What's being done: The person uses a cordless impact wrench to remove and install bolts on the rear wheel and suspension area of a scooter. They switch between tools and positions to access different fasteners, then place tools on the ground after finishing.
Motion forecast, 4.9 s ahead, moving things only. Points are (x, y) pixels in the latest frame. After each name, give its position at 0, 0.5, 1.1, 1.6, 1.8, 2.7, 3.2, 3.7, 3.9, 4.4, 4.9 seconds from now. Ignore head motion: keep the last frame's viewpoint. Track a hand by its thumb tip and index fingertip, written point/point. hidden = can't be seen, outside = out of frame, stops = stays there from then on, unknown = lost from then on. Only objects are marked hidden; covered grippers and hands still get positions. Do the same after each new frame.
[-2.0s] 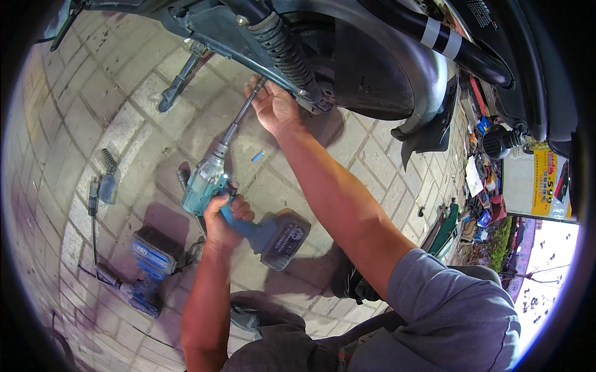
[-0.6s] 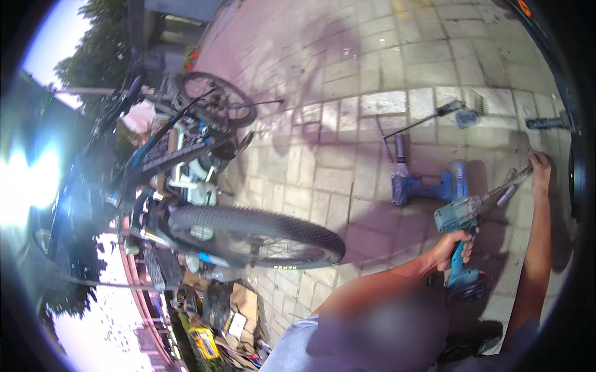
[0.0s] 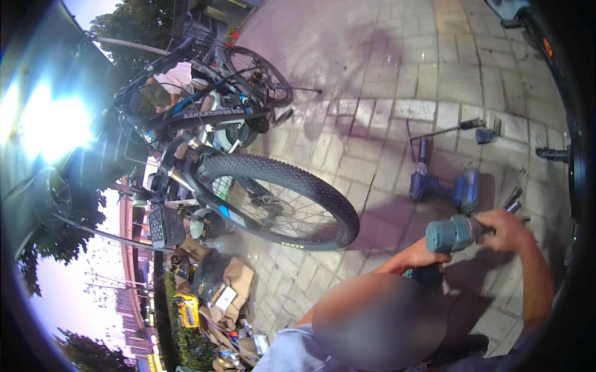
teal cordless impact wrench: (441, 249) (429, 250) (421, 249) (442, 249) (460, 251) (476, 274) (474, 268) (493, 270) (496, 272) (493, 281) (494, 284)
long steel extension socket: (491, 228) (476, 244) (456, 262) stops
long steel extension socket: (511, 198) (511, 198) (501, 214) (531, 195) (542, 225) (542, 274) (538, 266) (551, 258) (553, 258) (551, 262) (552, 264)
left hand: (447, 260)/(453, 251) (438, 256)/(440, 247) (432, 250)/(434, 241) (450, 252)/(459, 246) (464, 253)/(473, 250) (478, 276)/(483, 278) (478, 272)/(482, 274) (497, 268)/(503, 273) (499, 269)/(505, 274) (498, 275)/(502, 281) (499, 281)/(502, 284)
right hand: (477, 244)/(474, 223) (476, 231)/(480, 215) (492, 223)/(489, 220) (538, 191)/(537, 191) (548, 220)/(547, 220) (545, 271)/(544, 267) (544, 263)/(540, 264) (557, 253)/(553, 254) (557, 250)/(555, 256) (555, 253)/(551, 255) (556, 255)/(553, 256)

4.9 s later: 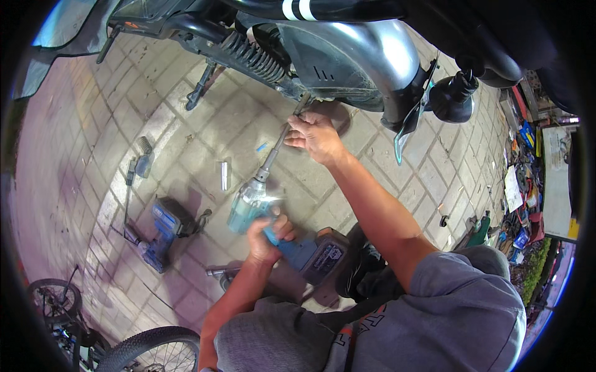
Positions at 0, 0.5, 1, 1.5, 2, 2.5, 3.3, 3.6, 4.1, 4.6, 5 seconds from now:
teal cordless impact wrench: (267, 226) (265, 229) (259, 210) (186, 269) (163, 278) (174, 306) (193, 282) (206, 270) (190, 279) (199, 276) (164, 305)
long steel extension socket: (283, 136) (281, 137) (302, 122) (234, 156) (187, 189) (178, 225) (225, 199) (251, 190) (248, 177) (200, 206) (200, 206)
left hand: (267, 219)/(276, 212) (263, 222)/(273, 214) (273, 203)/(281, 201) (216, 250)/(211, 245) (198, 269)/(189, 264) (200, 292)/(187, 279) (213, 283)/(209, 269) (227, 272)/(224, 265) (208, 276)/(208, 274) (202, 268)/(203, 256) (169, 301)/(167, 282)
right hand: (290, 118)/(289, 122) (291, 116)/(288, 124) (330, 96)/(328, 93) (268, 110)/(257, 114) (228, 138)/(234, 139) (206, 165)/(204, 154) (242, 154)/(235, 167) (256, 172)/(240, 181) (243, 155)/(239, 170) (235, 198)/(242, 193) (248, 269)/(250, 266)

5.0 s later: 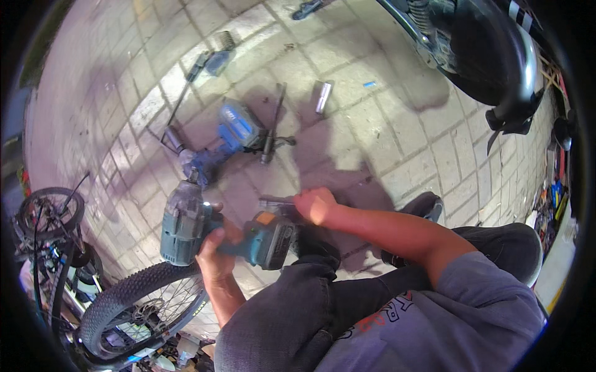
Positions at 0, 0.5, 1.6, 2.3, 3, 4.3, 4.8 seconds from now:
teal cordless impact wrench: (214, 236) (244, 214) (309, 188) (274, 200) stops
blue cordless impact wrench: (219, 149) (219, 149) (217, 152) (196, 160) hidden (369, 147) (406, 133)
long steel extension socket: (282, 202) (271, 158) (279, 156) stops
large dark deep socket: (174, 139) (174, 139) (173, 140) (148, 152) hidden (391, 72) (430, 69)
left hand: (222, 230)/(220, 205) (252, 204)/(254, 185) (216, 170)/(197, 154) (232, 203)/(220, 186) outside (360, 54)/(342, 55) (418, 84)/(409, 76)
right hand: (304, 207)/(305, 204) (299, 154)/(300, 141) (308, 205)/(303, 163) (244, 180)/(238, 162) (220, 136)/(210, 120) (345, 155)/(369, 127) (382, 138)/(403, 116)

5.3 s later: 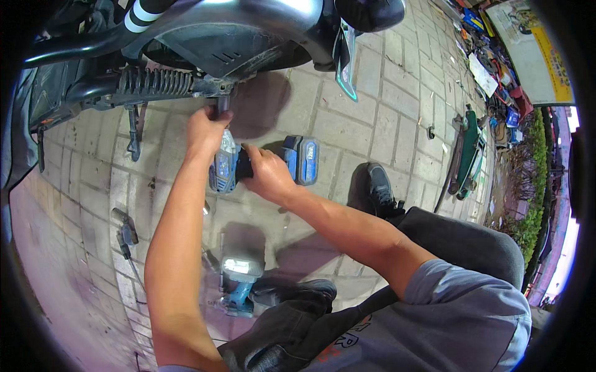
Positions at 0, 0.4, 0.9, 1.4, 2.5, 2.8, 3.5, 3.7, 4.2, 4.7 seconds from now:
blue cordless impact wrench: (256, 164) (254, 162) (255, 165) (258, 181) (236, 240) (236, 225) (230, 182) (223, 191) (196, 290) (185, 320)
large dark deep socket: (223, 104) (222, 108) (222, 110) (220, 122) (172, 225) (177, 205) (178, 188) (162, 199) (130, 286) (130, 320)
left hand: (231, 115)/(222, 112) (242, 157)/(215, 148) (240, 160)/(216, 149) (222, 152)/(217, 152) (162, 204)/(169, 205) (166, 183)/(172, 185) (149, 236)/(155, 230) (143, 258)/(147, 248) (154, 314)/(176, 292) (158, 333)/(164, 326)
right hand: (248, 179)/(247, 148) (246, 178)/(249, 157) (245, 180)/(249, 158) (252, 196)/(249, 166) (247, 264)/(223, 236) (235, 240)/(228, 227) (219, 165)/(220, 175) (210, 182)/(212, 193) (206, 306)/(179, 285) (183, 238)/(179, 228)

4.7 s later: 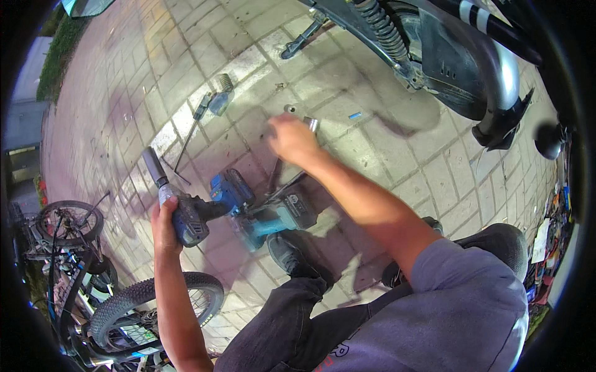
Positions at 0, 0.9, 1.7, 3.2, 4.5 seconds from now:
blue cordless impact wrench: (203, 208) (212, 206) (208, 199) (211, 202) (243, 194)
large dark deep socket: (154, 166) (172, 152) (197, 133) (263, 129) (263, 129)
shiny chrome deep socket: (312, 126) (312, 126) (312, 126) (308, 136) (285, 161)
left hand: (171, 198)/(180, 196) (178, 170)/(182, 181) (192, 165)/(191, 167) (135, 190)/(139, 189) (244, 218)/(224, 176)
right hand: (270, 146)/(273, 137) (253, 174)/(252, 159) (189, 144)/(191, 152) (300, 120)/(313, 112) (292, 135)/(293, 138)

